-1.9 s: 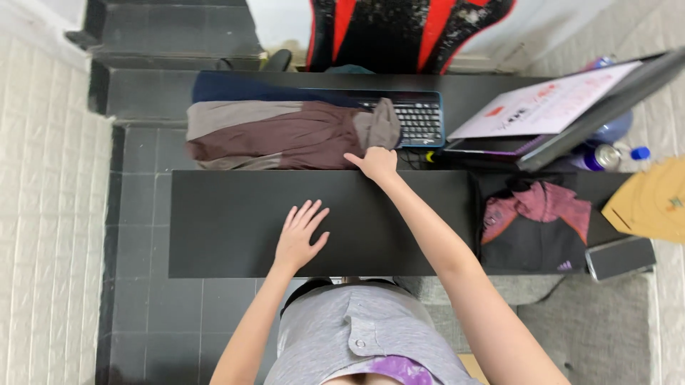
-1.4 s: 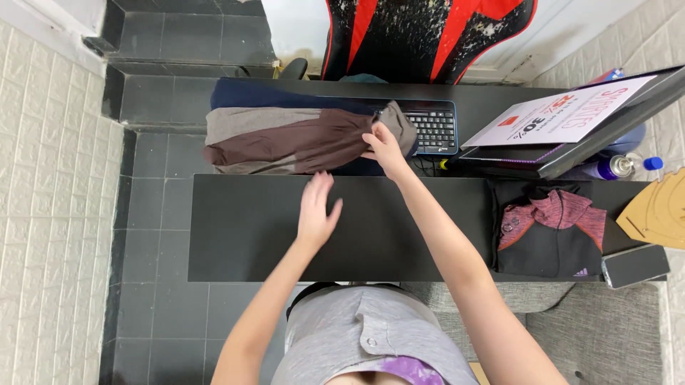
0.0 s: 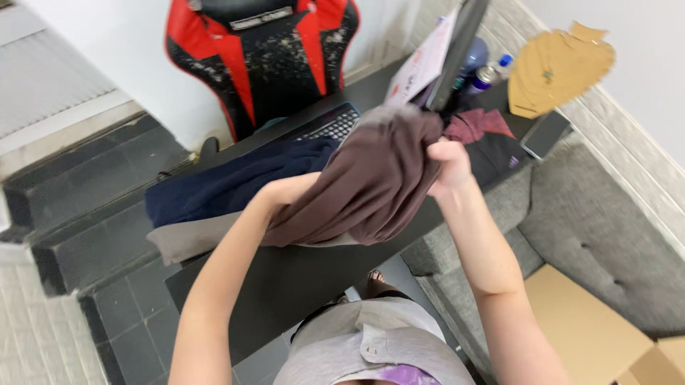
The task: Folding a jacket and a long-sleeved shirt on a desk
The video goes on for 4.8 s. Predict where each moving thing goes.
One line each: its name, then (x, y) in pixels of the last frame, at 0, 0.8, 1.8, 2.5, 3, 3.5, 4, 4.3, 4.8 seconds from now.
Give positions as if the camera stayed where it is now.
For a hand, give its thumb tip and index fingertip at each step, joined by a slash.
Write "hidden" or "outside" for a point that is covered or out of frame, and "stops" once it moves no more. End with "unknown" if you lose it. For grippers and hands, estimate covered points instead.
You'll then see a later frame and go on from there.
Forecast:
brown and grey long-sleeved shirt: (359, 187) (533, 245) (628, 353) (573, 264) (493, 184) (394, 184) (346, 219) (345, 216) (346, 222)
left hand: (329, 185)/(338, 175) (475, 234)/(458, 242) (580, 284)/(572, 257) (510, 87)/(530, 61) unknown
right hand: (424, 162)/(404, 133) (667, 215)/(649, 200) outside outside outside (410, 296)/(404, 270) (300, 343)/(295, 324) (340, 277)/(340, 267) (392, 223)/(398, 199)

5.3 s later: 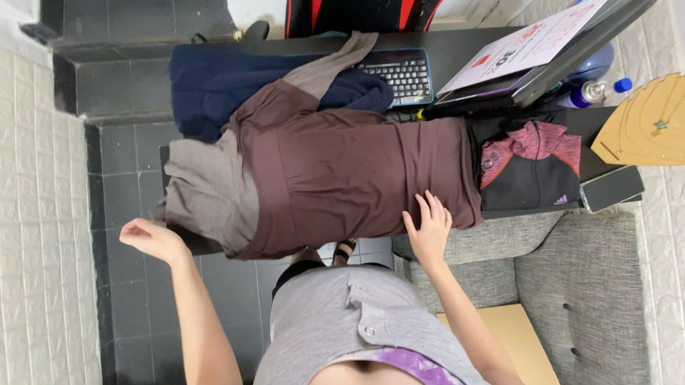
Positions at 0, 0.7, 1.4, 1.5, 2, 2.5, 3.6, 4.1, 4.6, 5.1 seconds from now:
brown and grey long-sleeved shirt: (332, 180) (332, 180) (333, 180) (329, 179) (316, 185) (315, 190) (318, 208) (321, 176) (314, 172) (306, 176)
left hand: (138, 219)/(135, 221) (221, 175)/(195, 156) (229, 246)/(211, 255) (233, 248)/(202, 259) (198, 246)/(197, 253) (221, 272)/(218, 264) (187, 281)/(200, 274) (179, 201)/(187, 199) (225, 245)/(216, 247) (268, 249)/(272, 241)
right hand: (405, 210)/(418, 194) (400, 169)/(417, 145) (449, 225)/(458, 228) (449, 225)/(469, 225) (451, 229)/(457, 218) (449, 244)/(454, 236) (483, 236)/(491, 229) (473, 177)/(474, 171) (420, 207)/(419, 200) (298, 286)/(288, 254)

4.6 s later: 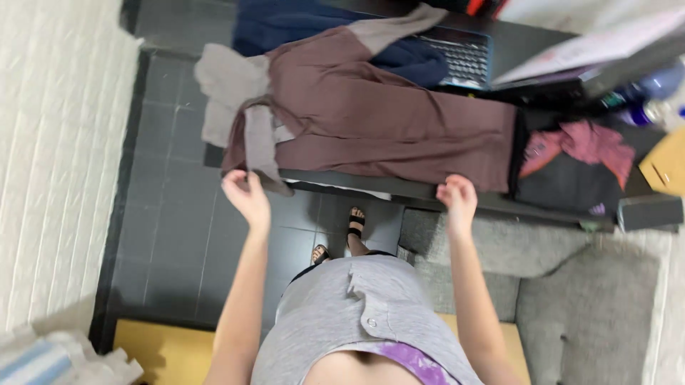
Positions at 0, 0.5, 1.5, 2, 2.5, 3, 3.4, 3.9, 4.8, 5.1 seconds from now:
brown and grey long-sleeved shirt: (353, 126) (346, 124) (355, 125) (355, 124) (362, 127) (367, 120) (363, 112) (360, 122) (352, 94) (360, 93)
left hand: (252, 172)/(244, 171) (297, 177)/(300, 173) (259, 119)/(272, 128) (268, 125)/(267, 135) (245, 141)/(235, 150) (245, 125)/(238, 133) (333, 55)/(316, 32) (329, 29)/(322, 30) (287, 5)/(283, 5) (277, 11)/(267, 2)
right hand: (449, 183)/(449, 177) (315, 223)/(311, 192) (471, 163)/(469, 156) (489, 156)/(499, 148) (500, 166)/(511, 156) (495, 165)/(506, 152) (458, 157)/(463, 145) (450, 111)/(452, 101) (441, 94)/(450, 79) (492, 97)/(494, 89)

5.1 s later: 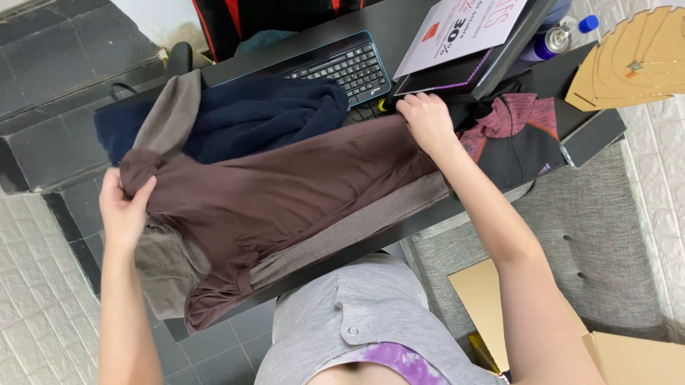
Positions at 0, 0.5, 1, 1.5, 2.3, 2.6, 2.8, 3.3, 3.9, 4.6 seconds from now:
brown and grey long-sleeved shirt: (284, 203) (295, 220) (290, 234) (291, 234) (297, 231) (301, 230) (299, 228) (296, 220) (283, 220) (284, 233)
left hand: (154, 180)/(138, 181) (209, 229)/(188, 246) (228, 254)/(201, 228) (239, 278)/(227, 268) (216, 248)/(212, 238) (218, 238)/(212, 229) (221, 236)/(212, 226) (327, 199)/(338, 180) (393, 145)/(414, 141) (364, 165)/(375, 160)
right hand: (406, 122)/(404, 116) (431, 149)/(421, 144) (260, 203)/(257, 199) (222, 175)/(214, 179) (420, 154)/(416, 146) (433, 155)/(434, 147) (433, 153)/(431, 143) (422, 182)/(440, 168) (414, 194)/(427, 189) (367, 230)/(375, 209)

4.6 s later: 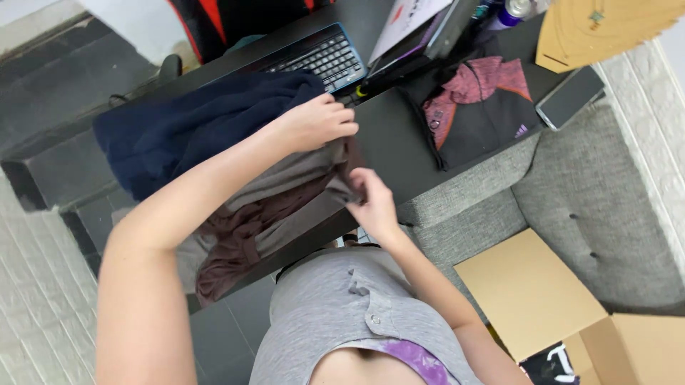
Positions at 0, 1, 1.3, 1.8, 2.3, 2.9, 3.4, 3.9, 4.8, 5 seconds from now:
brown and grey long-sleeved shirt: (262, 203) (242, 215) (245, 217) (247, 220) (303, 179) (307, 184) (314, 185) (330, 175) (342, 176) (386, 177)
left hand: (337, 135)/(346, 129) (221, 282)/(203, 293) (216, 272)/(203, 292) (233, 267)/(210, 263) (350, 216)/(344, 195) (369, 219)/(364, 196) (362, 163)/(372, 157) (365, 127)/(366, 99) (339, 164)/(326, 144) (363, 176)/(361, 149)
right hand: (346, 199)/(351, 177) (215, 209)/(209, 203) (195, 217)/(156, 203) (194, 207)/(168, 209) (316, 134)/(288, 131) (343, 167)/(339, 160) (364, 177)/(372, 165) (383, 205)/(386, 203) (350, 200)/(361, 196) (408, 204)/(415, 192)

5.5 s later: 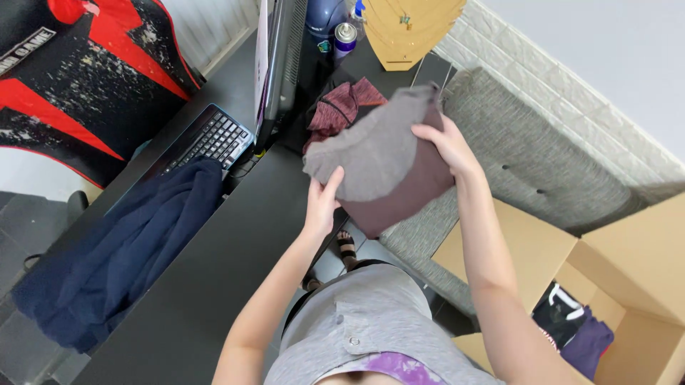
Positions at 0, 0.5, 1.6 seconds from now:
brown and grey long-sleeved shirt: (380, 160) (348, 125) (345, 124)
left hand: (341, 167)/(331, 161) (333, 132)/(295, 136) (338, 159)/(324, 136)
right hand: (404, 130)/(410, 112) (352, 92)/(359, 86) (343, 137)/(342, 115)

